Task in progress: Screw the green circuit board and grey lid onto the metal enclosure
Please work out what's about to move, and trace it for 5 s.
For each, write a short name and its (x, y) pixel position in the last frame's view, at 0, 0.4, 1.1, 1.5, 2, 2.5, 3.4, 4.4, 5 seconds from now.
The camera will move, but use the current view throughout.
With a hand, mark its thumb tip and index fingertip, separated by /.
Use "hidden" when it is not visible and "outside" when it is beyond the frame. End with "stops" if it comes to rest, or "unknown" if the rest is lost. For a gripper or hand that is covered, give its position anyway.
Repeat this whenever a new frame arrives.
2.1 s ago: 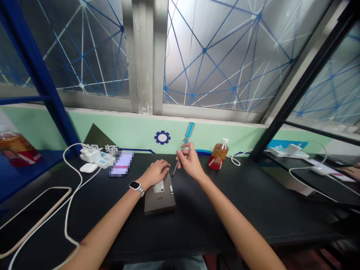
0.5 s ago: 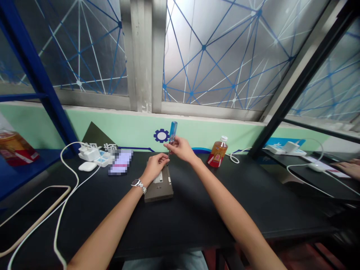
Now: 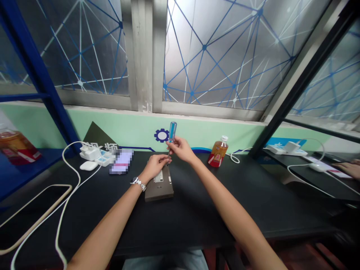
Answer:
blue-handled screwdriver: (172, 140) (169, 139) (171, 138) (172, 138) (173, 138) (173, 135) (190, 156) (189, 161) (187, 160)
left hand: (170, 159)/(172, 159) (171, 160)/(169, 159) (171, 160)/(171, 161) (170, 161)/(173, 156) (170, 161)/(171, 161) (168, 160)/(172, 160) (164, 169)/(164, 168) (164, 165)/(164, 167) (133, 170)/(135, 172)
right hand: (166, 144)/(171, 145) (165, 149)/(168, 151) (165, 149)/(170, 149) (167, 148)/(167, 150) (167, 151)/(169, 148) (169, 147)/(168, 147) (182, 158)/(189, 157) (180, 161)/(182, 162) (178, 162)/(181, 162)

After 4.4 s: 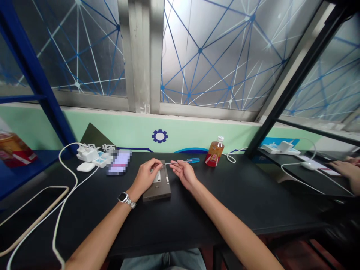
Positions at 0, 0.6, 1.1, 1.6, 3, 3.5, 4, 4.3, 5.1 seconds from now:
blue-handled screwdriver: (186, 161) (183, 160) (184, 169) (185, 177) stops
metal enclosure with green circuit board: (157, 183) (157, 183) (161, 180) (164, 180) (163, 188) (151, 177) (160, 177) (160, 179) (158, 182)
grey metal lid: hidden hidden hidden hidden (163, 168) (163, 171) (181, 157) (167, 149) (154, 156)
left hand: (161, 165)/(162, 167) (131, 171)/(133, 173) (157, 171)/(152, 170) (154, 168)/(152, 177) (156, 160)/(160, 162) (152, 157)/(156, 158) (152, 160)/(153, 168) (159, 169)/(153, 172) (154, 167)/(147, 170)
right hand: (177, 161)/(180, 162) (176, 162)/(178, 162) (182, 172)/(187, 172) (171, 172)/(178, 173) (178, 160)/(179, 158) (170, 164)/(178, 172) (187, 153)/(188, 157) (175, 157)/(177, 158) (164, 156)/(163, 153)

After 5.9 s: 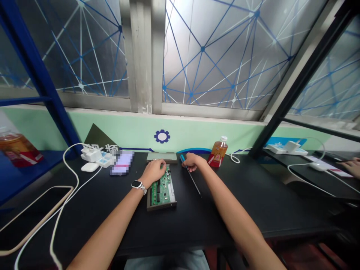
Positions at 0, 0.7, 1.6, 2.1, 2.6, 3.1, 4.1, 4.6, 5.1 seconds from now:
blue-handled screwdriver: (187, 169) (158, 144) (154, 146) (157, 144) (154, 145) (158, 144) stops
left hand: (164, 166)/(166, 166) (167, 165)/(169, 165) (167, 165)/(167, 167) (167, 163)/(169, 163) (168, 163)/(169, 164) (167, 162)/(170, 157) (167, 162)/(168, 160) (167, 162)/(166, 161) (168, 161)/(164, 162)
right hand: (182, 167)/(186, 166) (167, 141)/(171, 140) (164, 144)/(163, 142) (162, 146)/(170, 146) (163, 146)/(168, 146) (165, 145)/(165, 146) (163, 152)/(166, 153) stops

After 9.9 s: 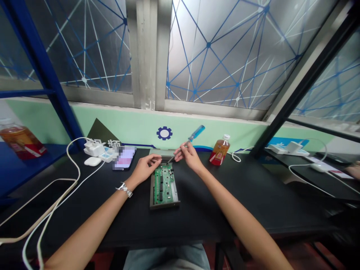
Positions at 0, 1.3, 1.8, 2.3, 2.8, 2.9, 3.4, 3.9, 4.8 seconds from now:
blue-handled screwdriver: (189, 140) (189, 158) (187, 158) (191, 157) (178, 139) (168, 136) (158, 139) stops
left hand: (162, 161)/(163, 159) (161, 165)/(163, 166) (156, 163)/(160, 162) (139, 167)/(139, 169) (152, 162)/(154, 161) (156, 162)/(158, 160) (156, 162)/(158, 162) (156, 162)/(158, 161) (157, 166)/(157, 163)
right hand: (180, 146)/(182, 148) (183, 158)/(184, 158) (183, 156)/(181, 158) (185, 155)/(185, 159) (169, 147)/(171, 150) (162, 146)/(164, 148) (153, 149)/(155, 151) (154, 151)/(154, 152) (153, 142)/(161, 143)

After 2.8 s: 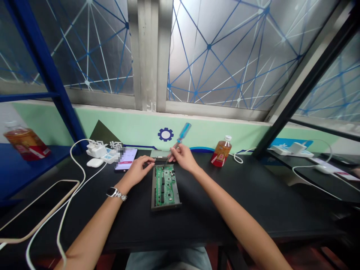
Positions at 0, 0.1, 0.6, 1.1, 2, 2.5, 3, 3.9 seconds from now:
blue-handled screwdriver: (179, 140) (169, 137) (159, 140) stops
left hand: (154, 163)/(156, 162) (157, 164)/(159, 161) (158, 164)/(159, 163) (158, 164)/(159, 162) (158, 168)/(158, 164) (159, 164)/(161, 158) (162, 161)/(163, 159) (162, 159)/(165, 158)
right hand: (170, 148)/(172, 151) (163, 147)/(165, 150) (155, 150)/(157, 153) (155, 152)/(155, 153) (154, 143)/(162, 144) (158, 143)/(158, 144) (156, 149)/(159, 147) (158, 150)/(157, 151)

